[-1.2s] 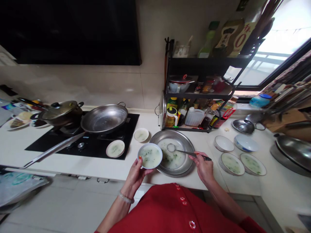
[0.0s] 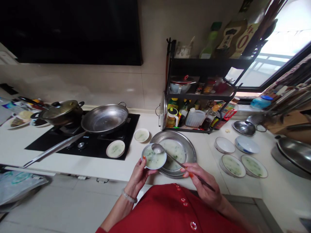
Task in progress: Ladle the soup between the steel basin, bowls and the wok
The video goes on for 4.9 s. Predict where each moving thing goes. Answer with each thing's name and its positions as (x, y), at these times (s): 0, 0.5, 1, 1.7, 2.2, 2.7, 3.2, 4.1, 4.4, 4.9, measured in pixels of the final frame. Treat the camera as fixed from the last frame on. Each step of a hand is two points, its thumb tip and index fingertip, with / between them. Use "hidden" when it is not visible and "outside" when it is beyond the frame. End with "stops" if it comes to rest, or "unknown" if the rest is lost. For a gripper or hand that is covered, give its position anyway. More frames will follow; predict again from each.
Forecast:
long-handled steel ladle: (177, 162) (185, 151) (177, 155) (185, 154) (187, 154) (188, 149) (179, 160) (184, 156) (187, 156) (187, 156)
blue-rimmed white bowl: (154, 157) (151, 158) (147, 158) (149, 158) (150, 157) (152, 157) (153, 158) (149, 157) stops
left hand: (148, 157)/(148, 156) (144, 158)/(145, 157) (141, 159)/(140, 157) (142, 158)/(142, 157) (144, 158)/(143, 157) (145, 158)/(146, 157) (147, 158)/(147, 157) (142, 158)/(143, 157) stops
right hand: (189, 178)/(186, 171) (196, 153)/(195, 152) (184, 155)/(184, 155) (196, 154)/(197, 154) (198, 154)/(198, 154) (203, 150)/(202, 151) (193, 173)/(189, 167) (196, 157)/(195, 157) (197, 156)/(197, 157) (199, 156)/(199, 157)

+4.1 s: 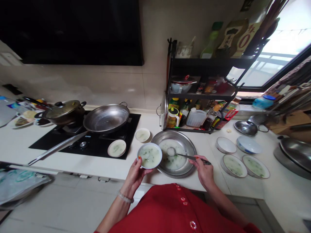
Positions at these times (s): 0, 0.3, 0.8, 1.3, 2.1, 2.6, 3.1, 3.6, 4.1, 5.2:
long-handled steel ladle: (185, 156) (188, 155) (188, 156) (189, 152) (188, 154) (182, 154) (186, 154) (186, 155) (187, 149) (184, 151)
right hand: (196, 156)/(196, 156) (198, 156)/(198, 156) (200, 156)/(200, 156) (205, 155)/(204, 155) (199, 156)/(197, 156) (190, 156)/(189, 156) (197, 154)/(197, 155) (198, 155)/(197, 155) (202, 151)/(201, 151) (192, 153)/(191, 152)

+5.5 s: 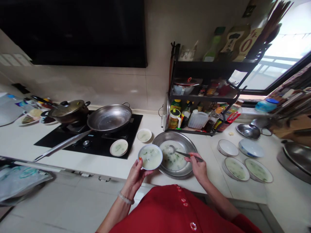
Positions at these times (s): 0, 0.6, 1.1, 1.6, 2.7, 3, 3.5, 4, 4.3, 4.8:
long-handled steel ladle: (183, 154) (187, 153) (187, 153) (188, 149) (188, 151) (186, 153) (187, 155) stops
blue-rimmed white bowl: (150, 157) (151, 157) (152, 158) (154, 157) (152, 157) (151, 157) (151, 157) (147, 157) (144, 156) (142, 158)
left hand: (144, 158)/(144, 157) (145, 158)/(145, 157) (145, 159)/(146, 157) (147, 158)/(148, 156) (145, 157)/(146, 155) (144, 158)/(145, 156) (145, 158)/(145, 156) (141, 158)/(141, 156) (138, 159)/(138, 157) (136, 160)/(136, 158)
right hand: (190, 154)/(190, 154) (197, 153)/(198, 154) (199, 154)/(199, 154) (203, 151)/(202, 151) (201, 153)/(199, 152) (194, 155)/(193, 155) stops

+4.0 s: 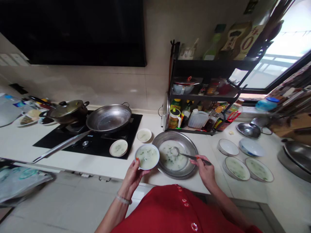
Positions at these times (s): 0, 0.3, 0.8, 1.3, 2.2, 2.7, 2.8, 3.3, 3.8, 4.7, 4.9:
long-handled steel ladle: (188, 156) (186, 156) (186, 157) (187, 152) (171, 164) (187, 154) (189, 154) (193, 156) (193, 161) (205, 168) (233, 157)
blue-rimmed white bowl: (147, 157) (144, 157) (142, 158) (146, 158) (147, 159) (143, 159) (141, 159) (137, 156) stops
left hand: (141, 158)/(141, 157) (138, 159)/(138, 158) (136, 160)/(136, 159) (140, 160)/(140, 158) (141, 160)/(142, 159) (137, 161)/(137, 160) (136, 160)/(136, 160) (134, 159)/(134, 158) (136, 158)/(137, 156) (160, 162)/(161, 160) (160, 164)/(160, 161)
right hand: (197, 156)/(196, 156) (195, 156)/(194, 156) (195, 156)/(194, 157) (199, 152)/(199, 153) (184, 177)/(179, 171) (202, 158)/(201, 156) (204, 158)/(204, 157) (207, 160)/(207, 160) (209, 165)/(209, 166) (216, 174)/(210, 172) (243, 166)/(238, 164)

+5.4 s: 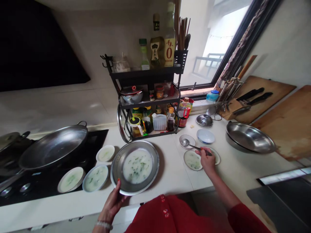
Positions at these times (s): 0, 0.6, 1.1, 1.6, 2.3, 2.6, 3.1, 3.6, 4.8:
long-handled steel ladle: (195, 148) (184, 151) (177, 157) (175, 158) (167, 159) (158, 158) (145, 156) (146, 169) (166, 158)
wide steel soup basin: (136, 167) (134, 168) (134, 169) (133, 170) (135, 172) (138, 173) stops
small white bowl: (187, 142) (174, 146) (166, 154) stops
left hand: (123, 182)/(124, 178) (122, 183)/(123, 179) (123, 185)/(124, 180) (125, 191)/(123, 185) (128, 197)/(124, 193) (133, 199)/(128, 196) (133, 199)/(129, 194) (133, 200)/(130, 196) (134, 200)/(130, 198)
right hand: (201, 148)/(201, 148) (191, 151)/(190, 151) (183, 155)/(183, 155) (181, 156)/(181, 156) (176, 158)/(174, 157) (166, 160)/(163, 160) (151, 160)/(146, 162) (156, 171)/(150, 175) (173, 153)/(172, 153)

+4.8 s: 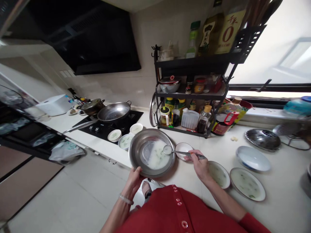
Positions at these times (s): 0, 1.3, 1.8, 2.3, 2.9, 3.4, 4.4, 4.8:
long-handled steel ladle: (181, 153) (193, 152) (200, 158) (190, 157) (178, 155) (181, 154) (202, 156) (198, 159)
right hand: (190, 151)/(190, 152) (206, 151)/(206, 152) (210, 168)/(204, 164) unknown

